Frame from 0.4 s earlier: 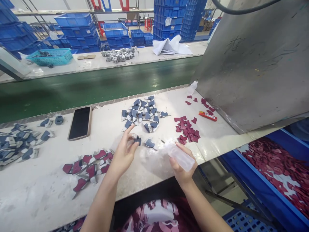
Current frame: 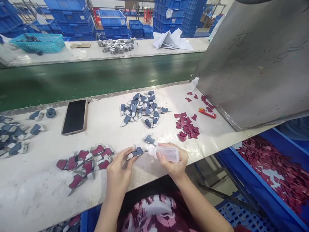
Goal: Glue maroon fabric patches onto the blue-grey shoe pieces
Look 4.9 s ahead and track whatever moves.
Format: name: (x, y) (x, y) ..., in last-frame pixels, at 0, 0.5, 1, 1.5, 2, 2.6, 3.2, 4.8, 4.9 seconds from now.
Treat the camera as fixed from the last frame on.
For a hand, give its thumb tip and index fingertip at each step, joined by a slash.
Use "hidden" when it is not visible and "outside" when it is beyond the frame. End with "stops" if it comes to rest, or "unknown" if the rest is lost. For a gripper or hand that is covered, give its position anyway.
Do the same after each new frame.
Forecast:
translucent glue bottle: (165, 153) (157, 151) (158, 150) (160, 153) (159, 155) (151, 154) (157, 154) (160, 133) (160, 133)
blue-grey shoe piece: (137, 153) (135, 152) (136, 152) (136, 152) (135, 153) (134, 153) (136, 153) (131, 149) (130, 150)
left hand: (135, 155)/(133, 148) (134, 155)/(130, 149) (134, 155)/(131, 149) (133, 156)/(131, 149) (132, 156)/(131, 149) (131, 157)/(131, 150) (133, 156)/(131, 149) (128, 152)/(123, 145) (130, 153)/(125, 144)
right hand: (157, 153)/(158, 147) (150, 150)/(150, 146) (151, 148)/(151, 144) (154, 150)/(152, 147) (152, 152)/(153, 147) (145, 152)/(145, 149) (153, 150)/(151, 151) unknown

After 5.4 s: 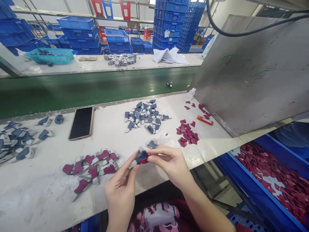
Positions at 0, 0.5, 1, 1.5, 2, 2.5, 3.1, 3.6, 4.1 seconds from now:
blue-grey shoe piece: (141, 157) (142, 158) (141, 159) (140, 159) (141, 160) (143, 161) (143, 158) (137, 164) (134, 167)
maroon fabric patch: (144, 160) (142, 162) (141, 163) (144, 162) (144, 164) (145, 166) (141, 164) (138, 163) (138, 169)
left hand: (140, 164)/(135, 154) (141, 165)/(138, 156) (142, 165)/(138, 156) (140, 162)/(135, 156) (141, 164)/(137, 157) (142, 167)/(137, 159) (140, 166)/(138, 159) (136, 166)/(133, 160) (135, 168)/(134, 162)
right hand: (147, 158)/(146, 153) (146, 161)/(149, 157) (145, 159)/(147, 157) (147, 159)/(145, 149) (147, 161)/(142, 155) (147, 162)/(144, 155) (143, 160)/(141, 155) (138, 168)/(138, 155) (137, 166)/(130, 165)

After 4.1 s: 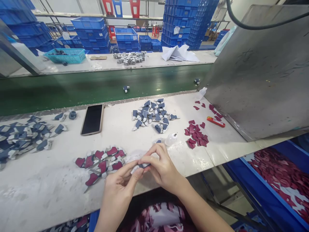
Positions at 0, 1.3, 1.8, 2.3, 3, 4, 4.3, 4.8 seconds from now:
translucent glue bottle: (171, 139) (171, 139) (171, 138) (170, 137) (195, 156) (172, 154) stops
blue-grey shoe piece: hidden hidden hidden hidden (162, 163) (151, 155) stops
blue-grey shoe piece: (197, 81) (197, 81) (194, 66) (197, 65) hidden hidden hidden hidden
left hand: (143, 167)/(142, 160) (138, 81)/(135, 80) (181, 83)/(179, 79) (166, 92)/(163, 91) (154, 161)/(155, 161) (146, 158)/(145, 157) stops

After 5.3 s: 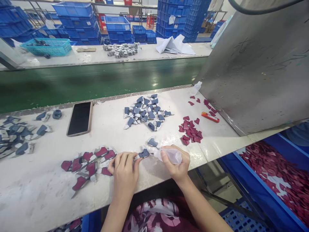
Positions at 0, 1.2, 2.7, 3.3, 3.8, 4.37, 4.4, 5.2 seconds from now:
translucent glue bottle: (169, 155) (160, 155) (164, 139) stops
blue-grey shoe piece: (144, 153) (143, 153) (135, 155) (145, 156) (143, 159) (143, 160) (144, 159) (148, 163)
maroon fabric patch: hidden hidden (186, 137) (175, 156) (146, 160) (147, 159) (147, 160) (149, 168)
left hand: (140, 157)/(138, 157) (140, 157)/(138, 156) (130, 153)/(127, 153) (143, 159)/(138, 153) (143, 164)/(138, 158) (144, 164)/(137, 161) (144, 164)/(137, 161) (149, 169)/(143, 158)
right hand: (163, 152)/(161, 151) (153, 152)/(152, 152) (180, 138)/(184, 132) (174, 156)/(176, 150) (150, 161)/(151, 160) (150, 163)/(150, 161) (150, 163)/(151, 157) (154, 166)/(151, 156)

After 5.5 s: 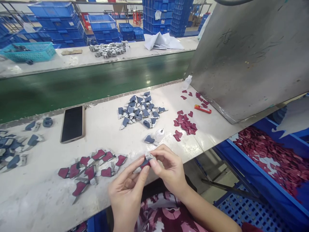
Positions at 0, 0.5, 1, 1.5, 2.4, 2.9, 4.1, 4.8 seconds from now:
translucent glue bottle: (159, 135) (159, 135) (159, 135) (159, 135) (159, 135) (159, 135) (185, 140) (159, 148)
blue-grey shoe piece: (146, 161) (144, 160) (141, 160) (151, 171) (143, 172) (122, 171) (116, 166) hidden
blue-grey shoe piece: (149, 139) (149, 139) (149, 139) (149, 139) (149, 139) (149, 139) (144, 147) (141, 150)
maroon fabric patch: (146, 166) (144, 164) (142, 161) (145, 165) (149, 172) (123, 171) (116, 165) hidden
left hand: (147, 167)/(140, 158) (142, 167)/(140, 160) (137, 168)/(139, 157) (143, 175)/(146, 165) (147, 169)/(150, 167) (116, 171)/(117, 168) (142, 151)/(142, 147) (134, 155)/(138, 149)
right hand: (150, 161)/(147, 154) (148, 162)/(143, 157) (146, 160)/(142, 152) (148, 173)/(147, 170) (149, 172)/(148, 179) (140, 169)/(133, 173) (179, 141)/(175, 136) (153, 147)/(152, 144)

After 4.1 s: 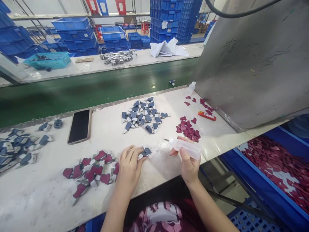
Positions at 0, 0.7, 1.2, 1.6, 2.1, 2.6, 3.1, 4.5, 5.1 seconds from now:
translucent glue bottle: (186, 148) (160, 154) (161, 153) (162, 154) (166, 158) (160, 157) (157, 158) (164, 142) (159, 141)
blue-grey shoe piece: (172, 82) (172, 82) (172, 82) (172, 82) (172, 82) (172, 82) (172, 82) (172, 82) (132, 93)
left hand: (143, 156)/(143, 152) (135, 160)/(139, 154) (136, 159)/(139, 155) (136, 159)/(140, 155) (138, 159)/(140, 156) (137, 159)/(140, 156) (134, 160)/(140, 156) (113, 102)/(108, 101) (124, 100)/(121, 96)
right hand: (179, 148)/(176, 143) (154, 153)/(153, 150) (156, 151)/(154, 148) (157, 152)/(156, 149) (161, 155)/(159, 154) (154, 155)/(153, 152) (150, 157)/(149, 152) (159, 144)/(166, 137) (176, 149)/(176, 139)

